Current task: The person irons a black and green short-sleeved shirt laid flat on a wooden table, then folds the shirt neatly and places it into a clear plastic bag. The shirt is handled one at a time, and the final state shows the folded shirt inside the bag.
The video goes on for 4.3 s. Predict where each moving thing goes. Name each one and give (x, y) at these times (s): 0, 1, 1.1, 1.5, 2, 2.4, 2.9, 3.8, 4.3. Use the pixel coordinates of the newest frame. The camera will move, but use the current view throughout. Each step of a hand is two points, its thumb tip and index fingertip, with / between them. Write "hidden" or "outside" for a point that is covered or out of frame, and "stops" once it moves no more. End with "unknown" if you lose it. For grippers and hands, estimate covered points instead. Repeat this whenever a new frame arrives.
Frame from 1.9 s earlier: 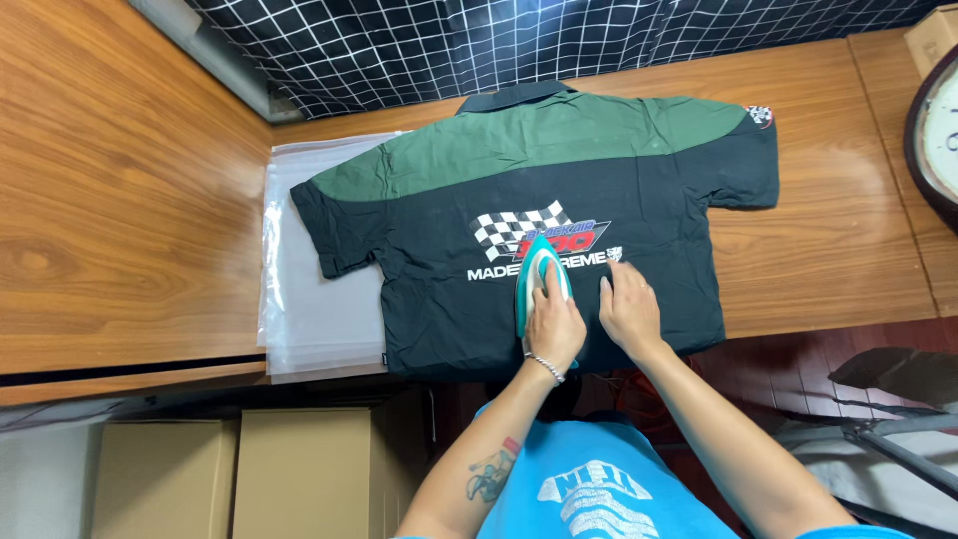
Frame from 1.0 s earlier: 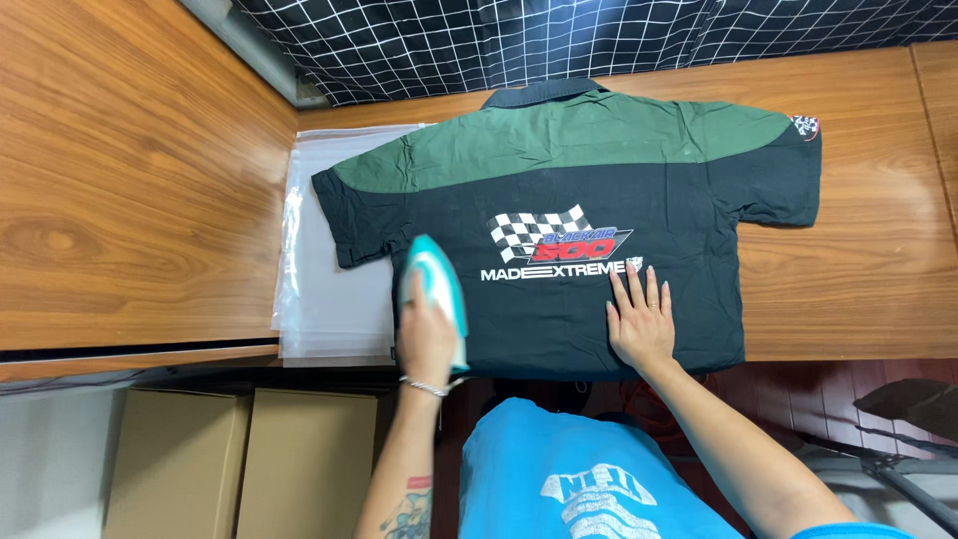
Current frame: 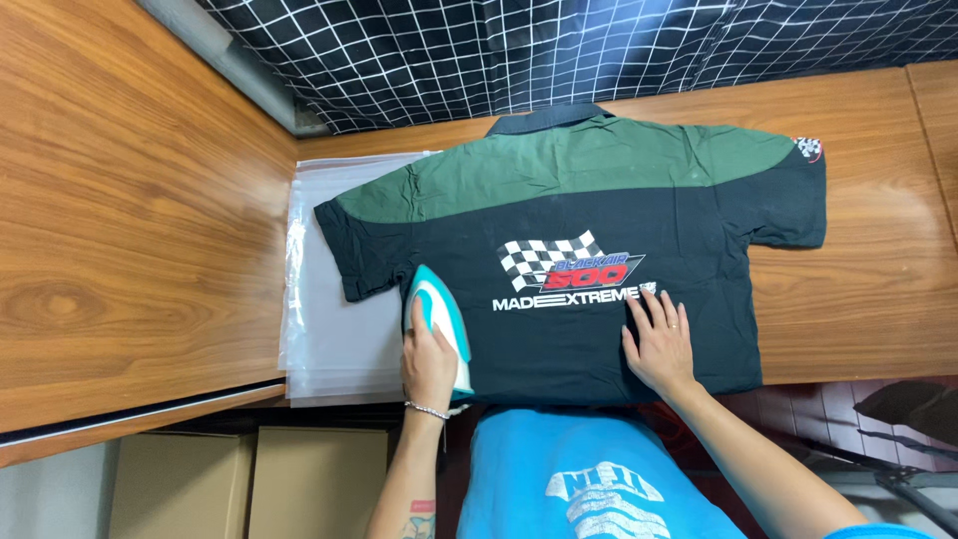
teal and white iron: (440, 326) (443, 276) (424, 280) (519, 237) (495, 228) (428, 224) (548, 175) (391, 225) (413, 225)
left hand: (433, 327)/(417, 300) (432, 279)/(415, 251) (414, 275)/(395, 251) (514, 243)/(506, 211) (491, 240)/(483, 206) (430, 224)/(413, 197) (553, 179)/(553, 150) (377, 212)/(362, 189) (400, 223)/(391, 196)
right hand: (624, 329)/(628, 297) (611, 265)/(615, 233) (613, 266)/(615, 234) (614, 252)/(614, 220) (603, 253)/(601, 223) stops

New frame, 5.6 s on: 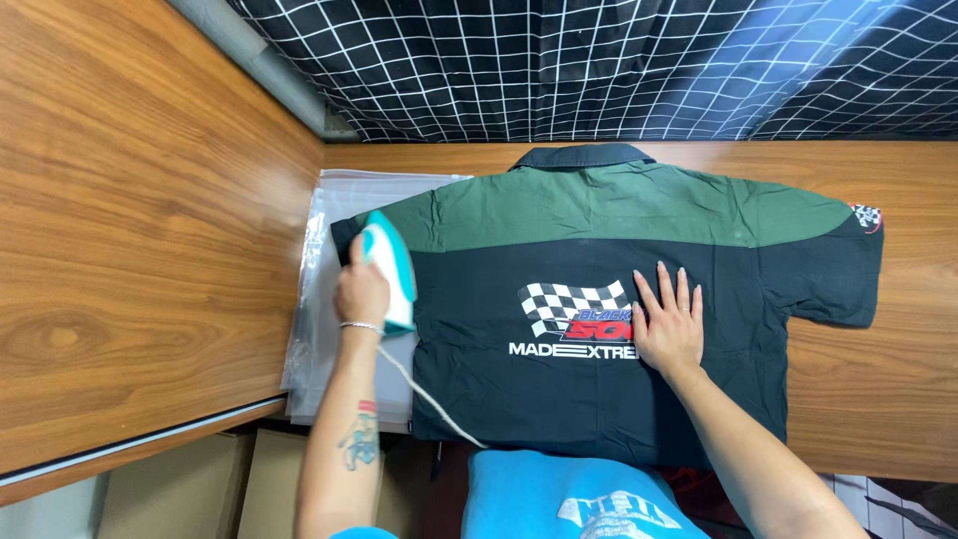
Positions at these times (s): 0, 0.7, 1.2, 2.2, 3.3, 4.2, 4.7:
teal and white iron: (388, 273) (570, 237) (531, 227) (443, 266) (448, 323) (477, 381) (549, 396)
left hand: (369, 267)/(360, 239) (574, 243)/(580, 208) (528, 227)/(527, 193) (429, 271)/(418, 234) (447, 325)/(439, 292) (467, 389)/(459, 351) (550, 412)/(543, 368)
right hand: (634, 305)/(634, 274) (636, 306)/(637, 273) (635, 306)/(635, 274) (635, 306)/(635, 274) (645, 300)/(649, 271) (639, 378)/(641, 345) (641, 378)/(643, 344)

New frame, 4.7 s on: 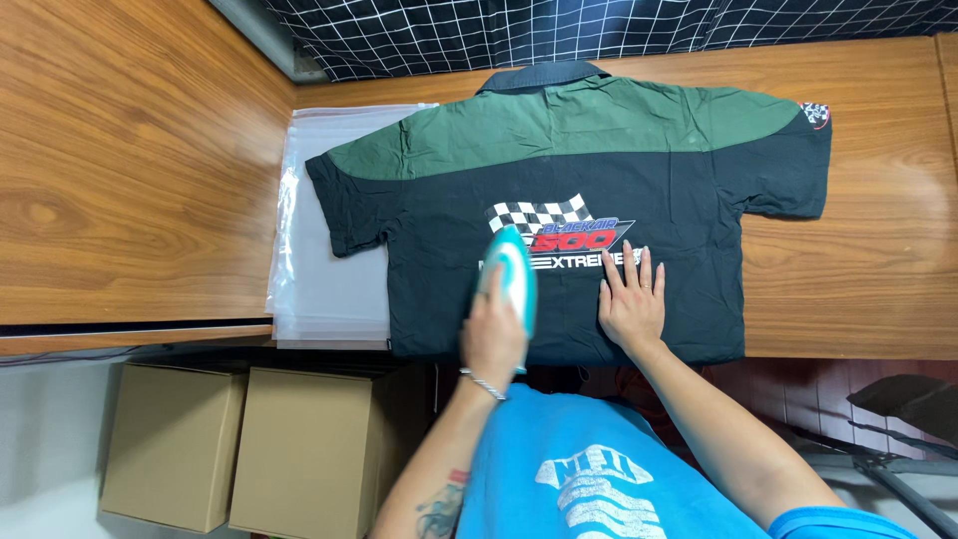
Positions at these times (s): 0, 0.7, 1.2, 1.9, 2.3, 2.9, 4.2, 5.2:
teal and white iron: (507, 290) (421, 330) (542, 267) (412, 284) (521, 214) (441, 203) (500, 142) (421, 193)
left hand: (509, 305)/(502, 266) (411, 335)/(396, 305) (550, 276)/(547, 238) (401, 281)/(390, 253) (522, 214)/(519, 179) (432, 202)/(424, 174) (501, 143)/(495, 111) (417, 191)/(400, 160)
right hand: (604, 284)/(604, 252) (603, 283)/(603, 252) (605, 285)/(604, 252) (604, 284)/(603, 253) (598, 240)/(598, 206) (590, 234)/(586, 204) (590, 235)/(585, 205) (578, 220)/(579, 207)

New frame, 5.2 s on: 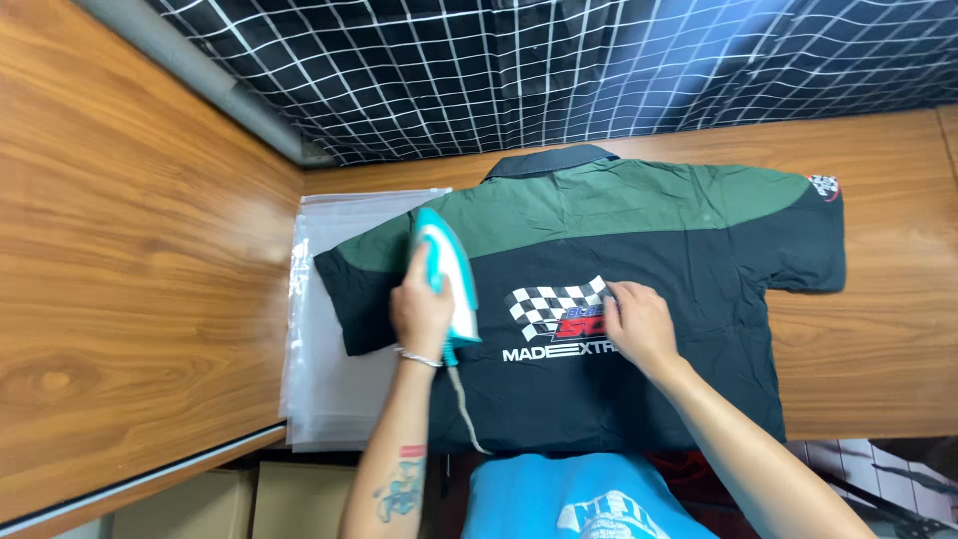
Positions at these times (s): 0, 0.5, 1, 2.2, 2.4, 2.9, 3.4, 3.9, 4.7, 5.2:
teal and white iron: (446, 280) (578, 252) (609, 224) (689, 240) (780, 242) (695, 283) (703, 327) (678, 349) (842, 366) (910, 361)
left hand: (443, 279)/(425, 246) (522, 254)/(517, 229) (512, 260)/(509, 230) (536, 296)/(528, 260) (539, 297)/(530, 262) (538, 297)/(529, 262) (538, 296)/(530, 261) (562, 329)/(553, 298) (563, 348)/(560, 314) (562, 348)/(559, 313)
right hand: (604, 299)/(603, 284) (574, 241)/(581, 255) (613, 208)/(626, 218) (690, 217)/(703, 226) (795, 211)/(805, 222) (693, 268)/(711, 272) (705, 310)/(724, 321) (679, 339)/(692, 340) (848, 367)/(839, 368) (900, 392)/(914, 382)

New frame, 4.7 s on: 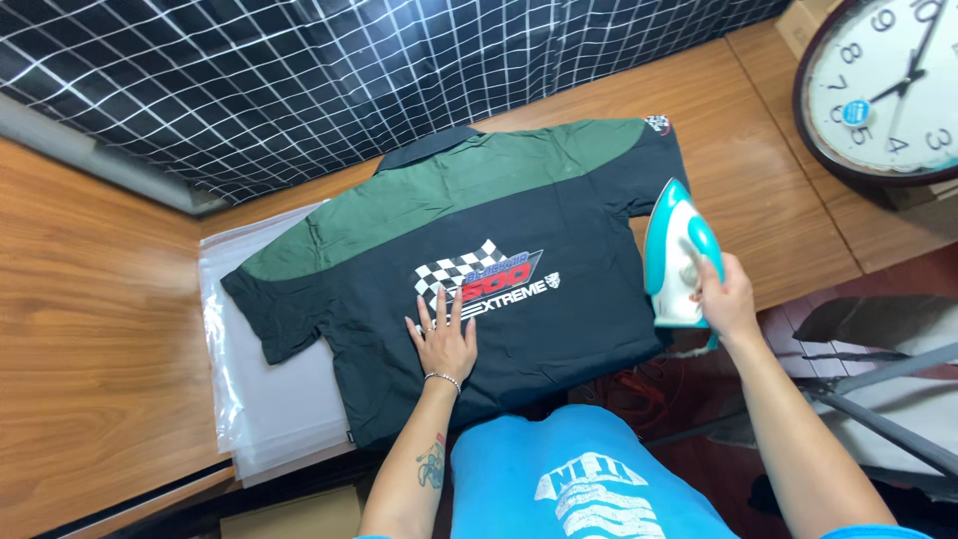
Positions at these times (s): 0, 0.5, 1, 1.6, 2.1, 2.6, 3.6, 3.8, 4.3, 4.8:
teal and white iron: (681, 259) (724, 237) (745, 364) (745, 364) (745, 364) (745, 364) (745, 364) (746, 351) (595, 361) (515, 351)
left hand: (471, 322)/(459, 291) (470, 321)/(459, 291) (466, 327)/(454, 298) (462, 346)/(443, 317) (452, 327)/(437, 299) (412, 354)/(384, 330) (469, 382)/(449, 353) (483, 381)/(461, 350) (463, 359)/(447, 331) (461, 352)/(445, 324)
right hand: (699, 261)/(697, 265) (739, 269)/(750, 257) (717, 314)/(758, 314) (572, 305)/(567, 275) (570, 300)/(573, 268) (579, 318)/(582, 286) (734, 398)/(773, 412) (743, 365)/(759, 368) (601, 360)/(613, 353) (503, 341)/(525, 338)

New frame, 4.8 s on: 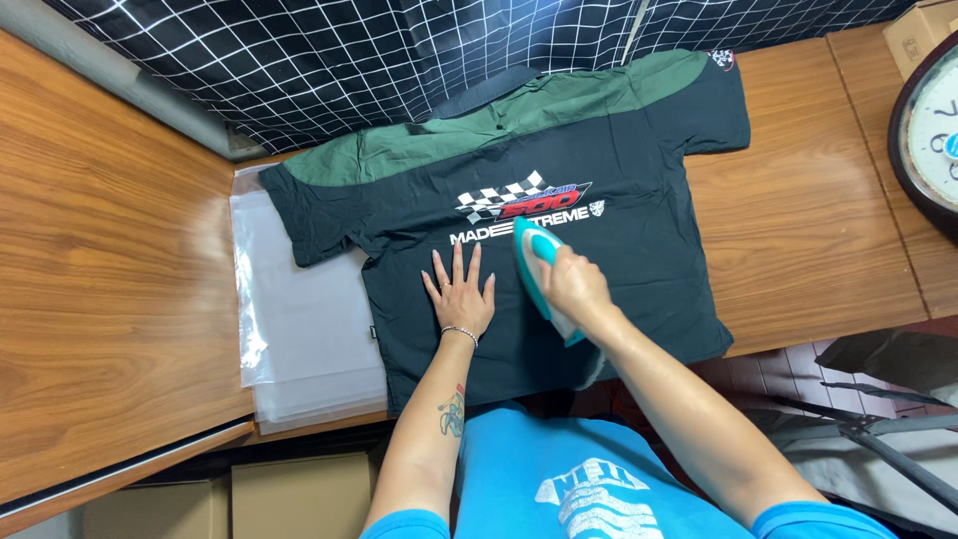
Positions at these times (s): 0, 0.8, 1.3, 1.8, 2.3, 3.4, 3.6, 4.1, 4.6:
teal and white iron: (549, 279) (552, 279) (667, 262) (643, 274) (570, 280) (590, 321) (686, 315) (659, 326) (622, 345)
left hand: (491, 279)/(479, 247) (490, 279)/(478, 248) (491, 279)/(477, 248) (491, 279)/(477, 249) (491, 278)/(477, 247) (512, 322)/(501, 287) (513, 322)/(502, 288) (512, 323)/(500, 289) (506, 327)/(496, 294)
right hand: (539, 265)/(561, 267) (544, 267)/(569, 273) (672, 237)/(698, 247) (643, 256)/(673, 265) (563, 264)/(587, 268) (585, 312)/(610, 316) (689, 297)/(715, 307) (657, 317)/(686, 326) (621, 334)/(645, 339)

